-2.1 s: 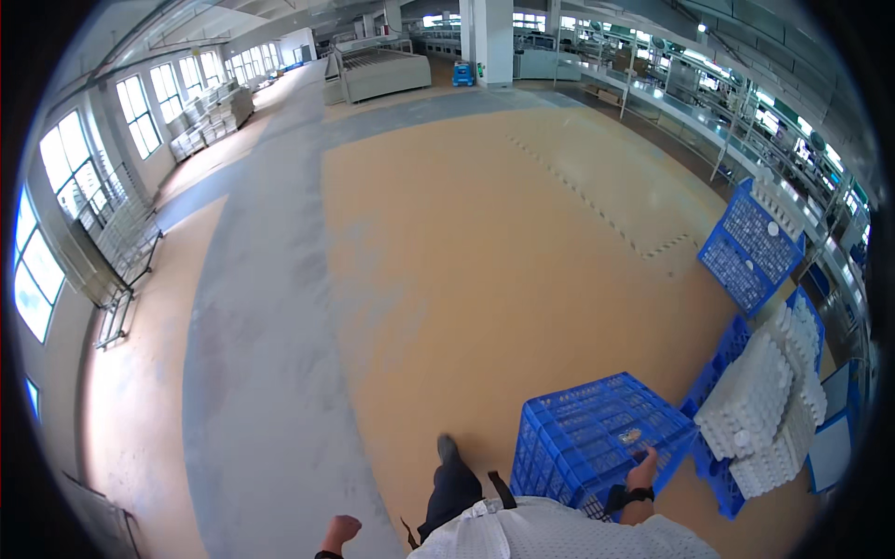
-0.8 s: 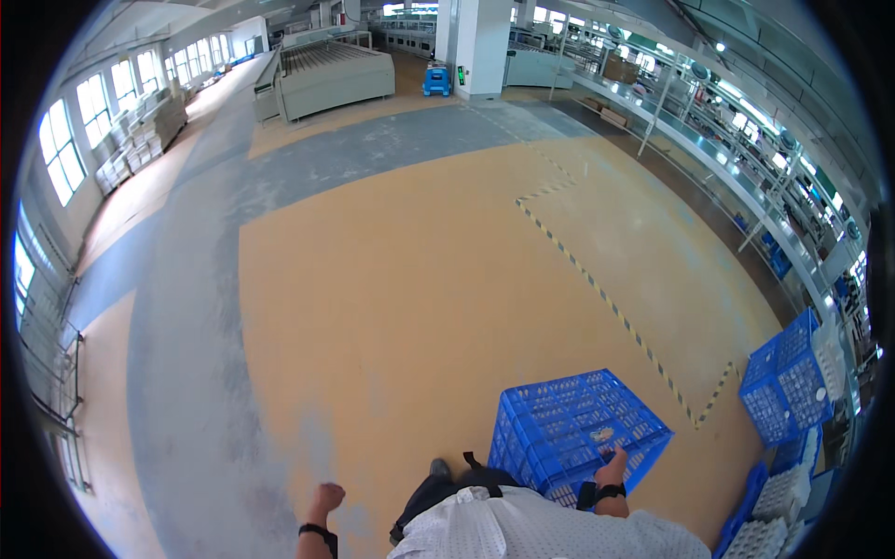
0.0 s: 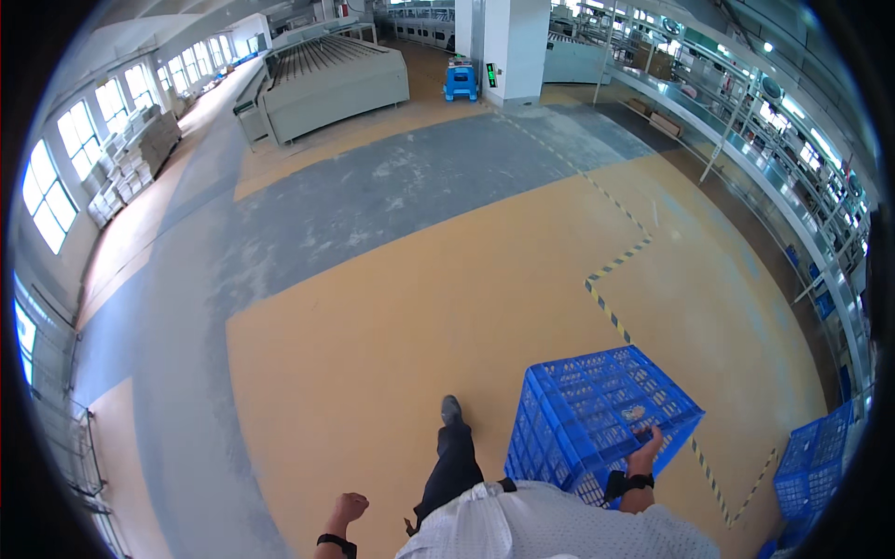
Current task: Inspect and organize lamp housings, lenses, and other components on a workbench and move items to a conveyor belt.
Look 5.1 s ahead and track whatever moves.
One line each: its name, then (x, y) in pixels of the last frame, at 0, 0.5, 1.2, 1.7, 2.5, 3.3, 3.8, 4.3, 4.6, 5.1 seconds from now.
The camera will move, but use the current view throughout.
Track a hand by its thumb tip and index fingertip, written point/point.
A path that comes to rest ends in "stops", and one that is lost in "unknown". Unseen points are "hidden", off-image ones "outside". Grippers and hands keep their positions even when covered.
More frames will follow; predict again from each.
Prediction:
blue plastic crate: (598, 419) (561, 259) (473, 94) (450, 52) (438, 30) (423, 18) (419, 36) (428, 38) (436, 39) (455, 51)
left hand: (366, 501)/(366, 500) (369, 295)/(371, 298) (401, 145)/(403, 154) (414, 79)/(413, 84) (429, 37)/(425, 35) (397, 30)/(398, 32) (381, 45)/(382, 48) (379, 54)/(377, 58) (387, 50)/(386, 52) (402, 44)/(401, 46)
right hand: (653, 425)/(646, 428) (609, 260)/(605, 265) (497, 86)/(498, 86) (485, 43)/(483, 42) (465, 19)/(464, 20) (444, 10)/(441, 11) (421, 22)/(420, 21) (420, 35)/(420, 36) (438, 38)/(438, 38) (459, 51)/(457, 50)

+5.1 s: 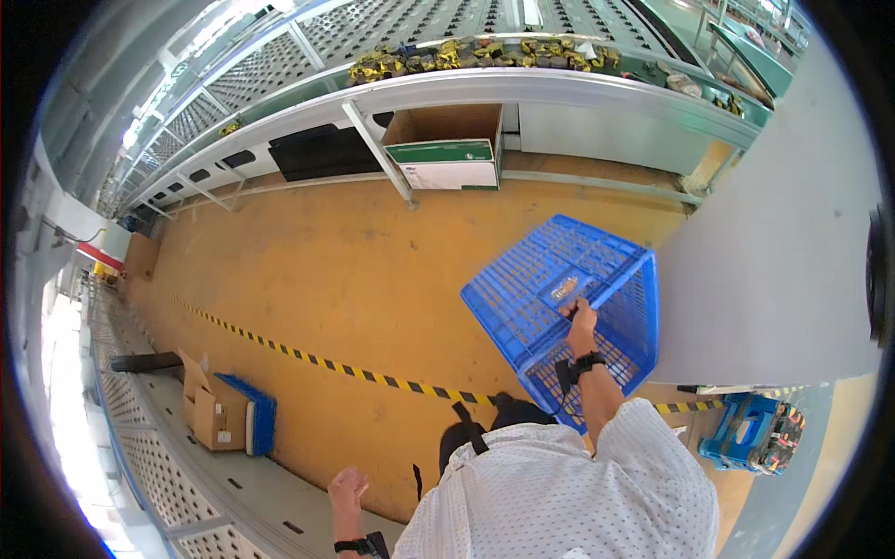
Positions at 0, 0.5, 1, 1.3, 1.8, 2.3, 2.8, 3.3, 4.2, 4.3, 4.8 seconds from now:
blue plastic crate: (566, 314) (514, 243) (473, 214) (458, 220) (455, 233) (383, 222) (272, 177) (290, 67) (317, 95) (315, 94) (311, 62)
left hand: (352, 472)/(355, 470) (465, 283)/(455, 257) (433, 256)/(423, 232) (417, 261)/(408, 243) (421, 243)/(407, 238) (345, 238)/(320, 228) (212, 305)/(202, 307) (180, 199)/(179, 203) (225, 143)/(221, 145) (227, 140)/(222, 142) (214, 102)/(213, 108)
right hand: (578, 297)/(578, 305) (502, 234)/(494, 244) (434, 212)/(432, 224) (414, 230)/(423, 235) (542, 310)/(547, 301) (509, 257)/(506, 264) (376, 142)/(375, 143) (355, 22)/(354, 27) (431, 54)/(431, 37) (436, 66)/(429, 49) (431, 64)/(423, 53)

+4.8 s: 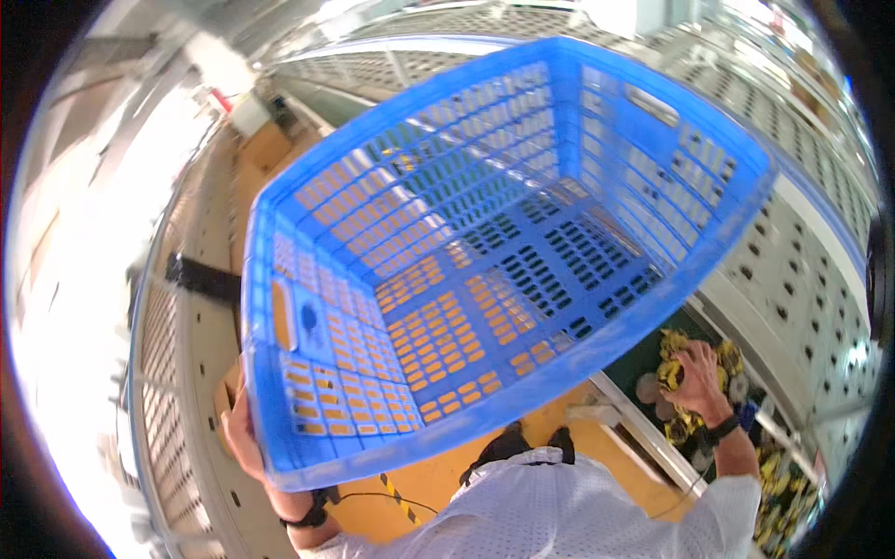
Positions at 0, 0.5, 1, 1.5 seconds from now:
blue plastic crate: (489, 273) (451, 277) (436, 296) (426, 303)
bunch of crumpled yellow-black tape: (695, 368) (691, 348) (708, 329) (845, 205)
left hand: (231, 405)/(239, 376) (235, 426)/(237, 368) (236, 431)/(261, 390) (236, 425)/(259, 391)
right hand: (666, 392)/(676, 356) (670, 358)/(690, 323) (696, 335)/(723, 309) unknown

